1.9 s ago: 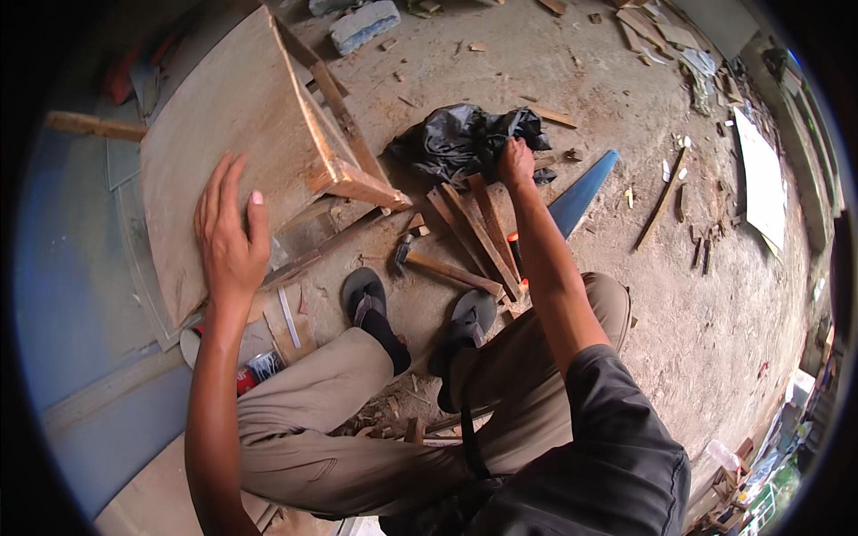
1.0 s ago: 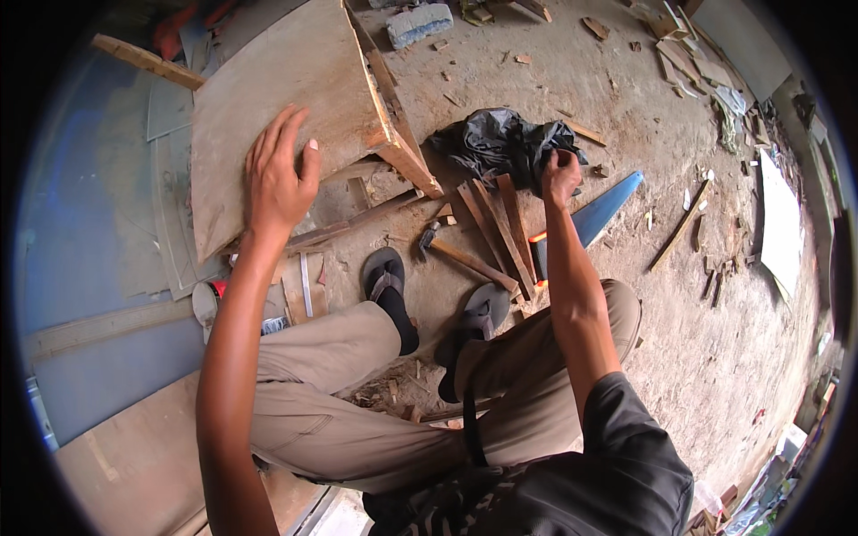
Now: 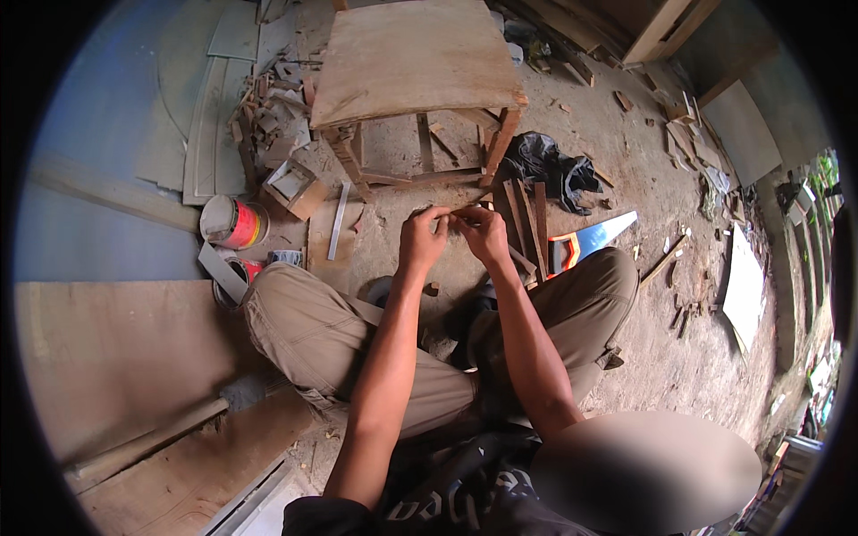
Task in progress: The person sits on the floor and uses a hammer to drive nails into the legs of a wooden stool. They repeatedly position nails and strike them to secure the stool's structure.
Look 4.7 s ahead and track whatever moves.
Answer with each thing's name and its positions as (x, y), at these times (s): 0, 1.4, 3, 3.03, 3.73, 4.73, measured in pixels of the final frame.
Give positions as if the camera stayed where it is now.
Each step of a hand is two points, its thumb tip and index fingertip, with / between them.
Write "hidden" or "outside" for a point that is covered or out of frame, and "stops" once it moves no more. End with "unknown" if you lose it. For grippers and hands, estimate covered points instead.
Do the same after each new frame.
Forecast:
claw hammer with wooden handle: hidden (484, 236) (408, 208) (407, 209) (383, 175) (394, 177)
small metal nail: (450, 213) (416, 234) (395, 220) (395, 220) hidden hidden
left hand: (446, 220)/(445, 212) (417, 232)/(417, 229) (392, 224)/(395, 220) (391, 223)/(394, 219) (352, 186)/(344, 186) (367, 179)/(370, 183)
right hand: (453, 216)/(456, 211) (489, 252)/(497, 239) (394, 211)/(397, 219) (393, 210)/(397, 218) (370, 168)/(372, 176) (385, 170)/(390, 176)

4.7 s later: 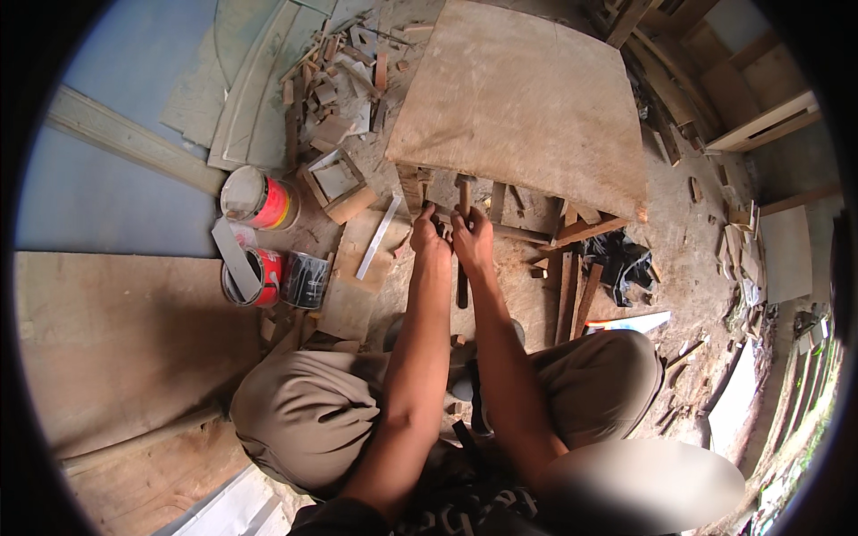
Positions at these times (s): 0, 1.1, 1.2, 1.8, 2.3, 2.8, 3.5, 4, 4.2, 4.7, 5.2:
wooden stool with plywood seat: (516, 121) (516, 121) (516, 121) (516, 121) (516, 121) (535, 114) (543, 148) (542, 152) stops
claw hammer with wooden handle: (464, 225) (472, 232) (465, 233) (477, 234) (472, 241) (485, 271) (481, 271) (489, 268) (484, 273) (493, 269) (496, 270)
left hand: (427, 202)/(429, 207) (432, 199)/(432, 209) (432, 198)/(431, 211) (431, 198)/(430, 209) (369, 104)/(360, 115) (436, 95)/(399, 115) (448, 134)/(418, 162) (475, 152)/(446, 180) (475, 151)/(449, 183) (474, 152)/(447, 177) (474, 152)/(447, 170)
right hand: (455, 209)/(457, 214) (468, 231)/(457, 238) (467, 230)/(457, 239) (470, 230)/(465, 242) (462, 237)/(462, 241) (474, 285)/(468, 294) (483, 293)/(472, 293) (486, 295)/(476, 289) (483, 298)/(470, 295) (492, 291)/(477, 290) (492, 293)/(478, 294)

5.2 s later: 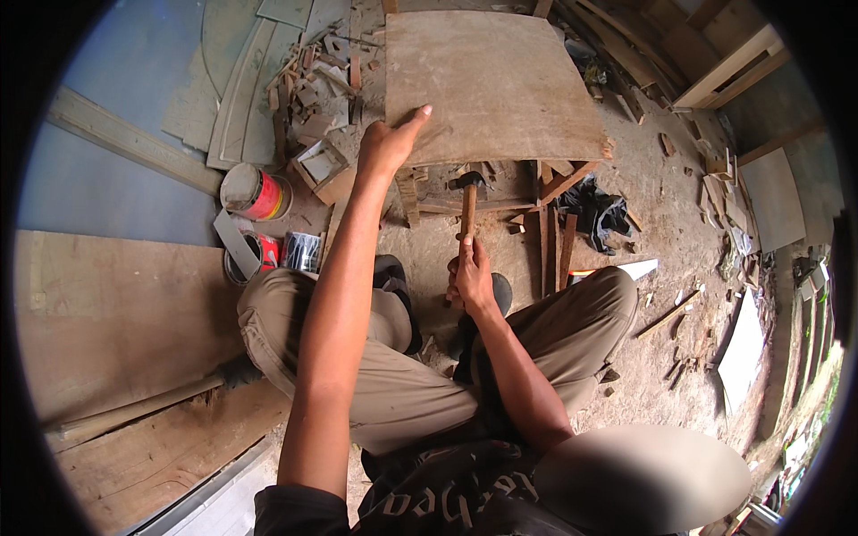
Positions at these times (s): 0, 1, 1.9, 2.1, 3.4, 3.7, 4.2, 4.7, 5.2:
claw hammer with wooden handle: (468, 217) (463, 214) (447, 196) (445, 198) (449, 224) (477, 210) (459, 222) (456, 219) (452, 225)
left hand: (428, 110)/(411, 132) (428, 111)/(412, 133) (413, 219)/(409, 198) (414, 216)/(409, 199) (424, 210)/(415, 199) (424, 209)/(415, 197) (426, 213)/(415, 201) (425, 212)/(415, 198) (429, 214)/(422, 197)
right hand: (467, 237)/(455, 243) (461, 237)/(449, 247) (433, 211)/(439, 201) (433, 212)/(439, 202) (446, 247)/(450, 258) (457, 237)/(458, 246) (450, 246)/(454, 259) (448, 246)/(451, 258) (445, 252)/(450, 263)

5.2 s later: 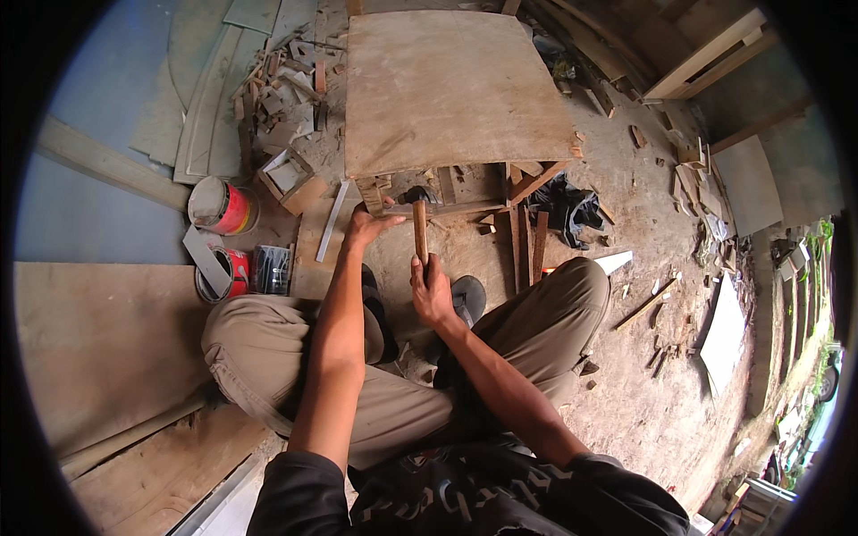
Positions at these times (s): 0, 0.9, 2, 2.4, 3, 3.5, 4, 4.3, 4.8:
claw hammer with wooden handle: (421, 230) (428, 232) (411, 238) (427, 235) (427, 235) (431, 226) (430, 245) stops
right hand: (415, 258)/(421, 269) (419, 260)/(415, 269) (416, 261)/(416, 271) (417, 261)/(418, 273) (446, 255)/(460, 253) (441, 250)/(453, 262) (430, 262)/(414, 279) stops

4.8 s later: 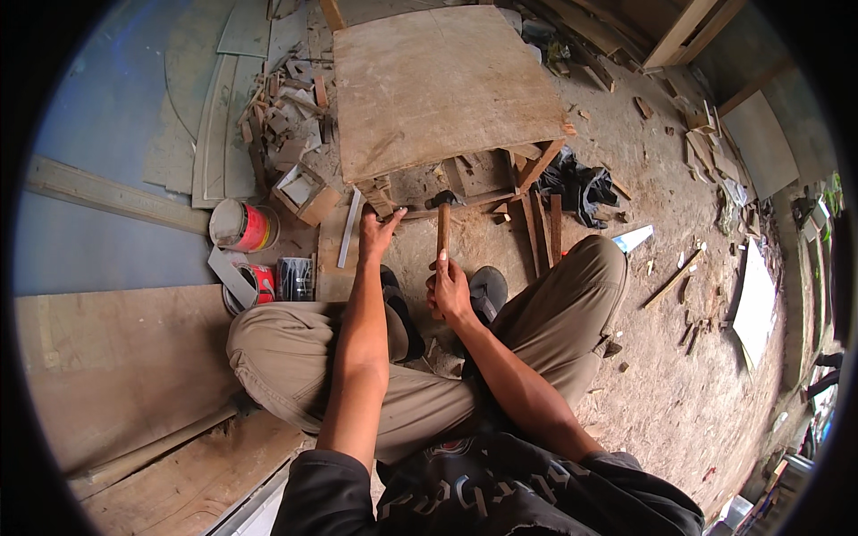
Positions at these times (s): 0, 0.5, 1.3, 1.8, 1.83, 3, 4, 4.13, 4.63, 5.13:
claw hammer with wooden handle: (444, 233) (429, 233) (438, 233) (432, 230) (436, 228) (421, 238) (433, 231) stops
right hand: (443, 250)/(433, 270) (425, 256)/(419, 274) (434, 257)/(426, 274) (428, 260)/(420, 272) (431, 260)/(421, 271) (421, 262)/(417, 278) (429, 258)/(422, 279) stops

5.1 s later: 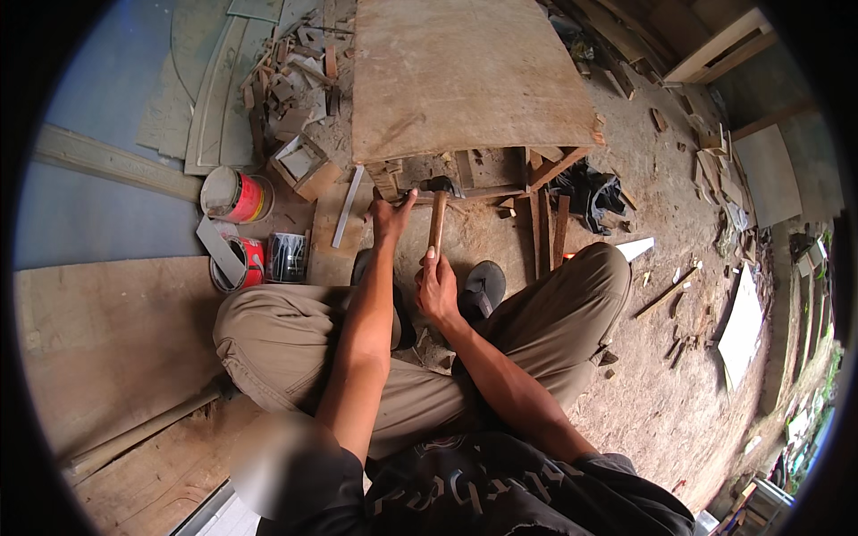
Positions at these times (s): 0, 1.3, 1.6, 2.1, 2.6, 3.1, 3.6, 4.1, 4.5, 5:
claw hammer with wooden handle: (437, 221) (426, 223) (432, 227) (441, 220) (450, 220) (443, 223) (454, 221) (460, 204) (453, 214) (450, 216)
right hand: (431, 248)/(423, 266) (423, 252)/(419, 268) (427, 256)/(424, 272) (432, 250)/(426, 268) (444, 244)/(433, 263) (439, 255)/(439, 261) (480, 229)/(485, 233) (486, 210)/(502, 198) stops

